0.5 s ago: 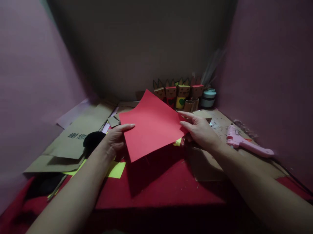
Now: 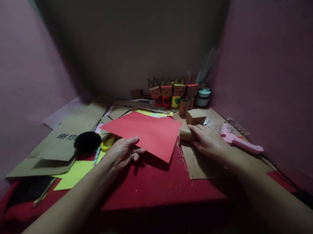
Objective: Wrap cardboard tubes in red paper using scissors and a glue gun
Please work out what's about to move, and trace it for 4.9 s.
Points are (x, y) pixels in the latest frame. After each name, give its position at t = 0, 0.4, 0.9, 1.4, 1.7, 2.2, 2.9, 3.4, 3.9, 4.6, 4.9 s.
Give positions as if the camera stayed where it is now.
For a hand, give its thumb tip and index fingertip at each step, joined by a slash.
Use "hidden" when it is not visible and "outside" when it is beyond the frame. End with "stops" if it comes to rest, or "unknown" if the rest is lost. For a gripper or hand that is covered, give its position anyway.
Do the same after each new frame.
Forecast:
red paper sheet: (148, 132) (149, 135) (151, 139) (153, 138) (152, 138) (150, 139) (149, 139) (155, 139) (156, 138) (155, 138) (155, 136)
brown cardboard tube: (188, 134) (188, 138) (181, 158) (179, 155) (177, 152) (174, 149) (177, 149) (181, 152) (183, 151) (182, 150) (185, 144)
right hand: (194, 140)/(188, 128) (189, 146)/(181, 131) (187, 164)/(176, 150) (198, 155)/(196, 150) (206, 161)/(201, 154) (202, 161)/(195, 160) (191, 152)/(185, 146) (194, 154)/(187, 146) (196, 155)/(192, 146) (188, 153)/(184, 147) (189, 146)/(182, 137)

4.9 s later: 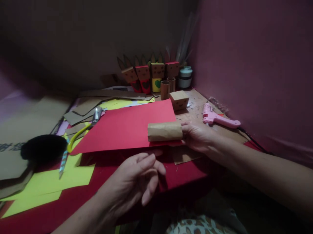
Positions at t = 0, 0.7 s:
red paper sheet: (131, 127) (124, 113)
brown cardboard tube: (165, 131) (163, 143)
left hand: (159, 155)/(165, 160) (155, 146)/(150, 151)

